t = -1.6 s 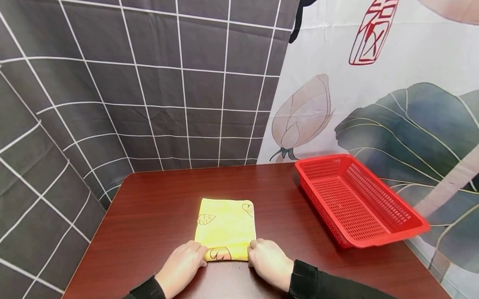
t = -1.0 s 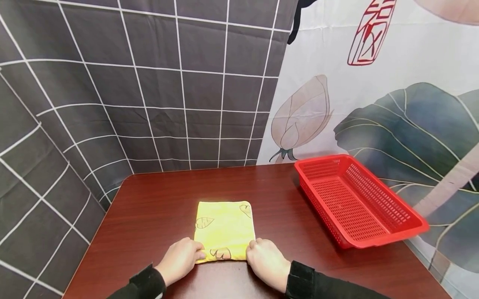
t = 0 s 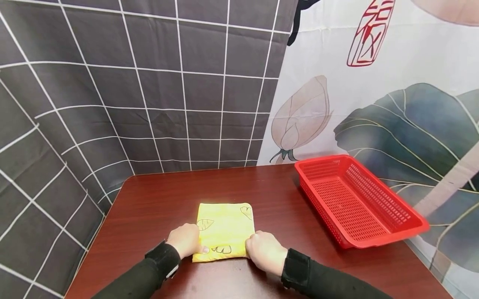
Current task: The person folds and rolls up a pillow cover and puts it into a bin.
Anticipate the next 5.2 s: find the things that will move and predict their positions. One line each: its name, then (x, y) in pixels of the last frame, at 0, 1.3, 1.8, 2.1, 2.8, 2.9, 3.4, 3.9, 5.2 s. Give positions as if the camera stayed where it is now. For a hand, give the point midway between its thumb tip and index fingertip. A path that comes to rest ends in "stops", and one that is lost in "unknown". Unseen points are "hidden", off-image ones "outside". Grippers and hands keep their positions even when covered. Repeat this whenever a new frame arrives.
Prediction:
left hand: (204, 248) (215, 255) (210, 263) (206, 261) (208, 259) (207, 259) (210, 248) (205, 245) (205, 241)

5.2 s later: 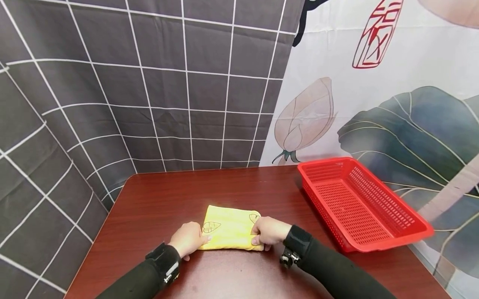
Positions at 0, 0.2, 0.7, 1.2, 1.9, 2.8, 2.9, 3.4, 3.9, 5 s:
left hand: (207, 242) (206, 239) (207, 234) (212, 250) (209, 253) (211, 263) (212, 262) (211, 254) (210, 250) (208, 247)

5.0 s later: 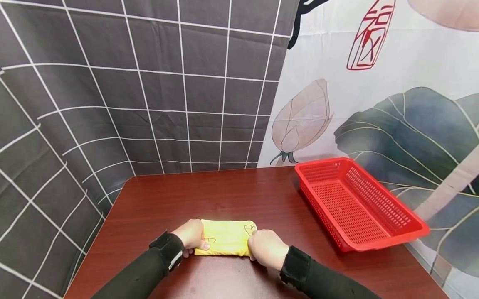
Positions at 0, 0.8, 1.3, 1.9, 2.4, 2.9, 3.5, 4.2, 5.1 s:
left hand: (206, 249) (205, 248) (205, 247) (206, 248) (206, 258) (206, 258) (208, 250) (208, 247) (208, 243)
right hand: (259, 256) (258, 251) (255, 246) (257, 252) stops

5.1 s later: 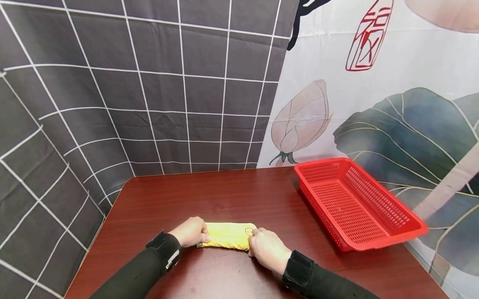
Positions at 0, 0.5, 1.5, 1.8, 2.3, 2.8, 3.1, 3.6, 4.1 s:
yellow pillow cover: (228, 236) (229, 240) (230, 239) (229, 239) (228, 238) (228, 242) (226, 251) (225, 256) (225, 256)
left hand: (209, 244) (209, 244) (209, 250) (210, 252) (210, 249) (209, 253) (206, 263) (205, 257) (205, 255)
right hand: (256, 251) (257, 252) (256, 249) (258, 249) (257, 252) (258, 250) (256, 258) (254, 268) (254, 267)

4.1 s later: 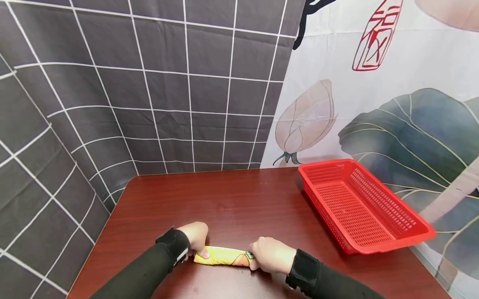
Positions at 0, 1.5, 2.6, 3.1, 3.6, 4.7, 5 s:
yellow pillow cover: (228, 257) (234, 253) (233, 251) (237, 253) (238, 255) (239, 262) (240, 263)
left hand: (208, 255) (215, 258) (218, 256) (220, 254) (220, 256) (220, 259) (221, 263)
right hand: (257, 268) (255, 253) (258, 253) (261, 255) (257, 260) (246, 267) (249, 269)

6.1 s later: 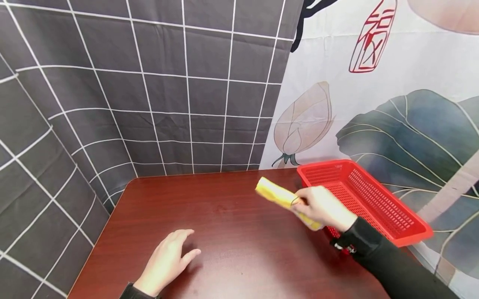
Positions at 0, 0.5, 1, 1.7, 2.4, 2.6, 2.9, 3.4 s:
yellow pillow cover: (290, 202) (344, 158) (365, 162) (360, 187) (353, 202) (351, 203) (348, 204) (341, 207)
left hand: (199, 244) (194, 240) (183, 228) (183, 232) (193, 238) stops
right hand: (298, 207) (356, 167) (377, 171) (369, 191) (362, 209) (362, 210) (354, 213) (347, 214)

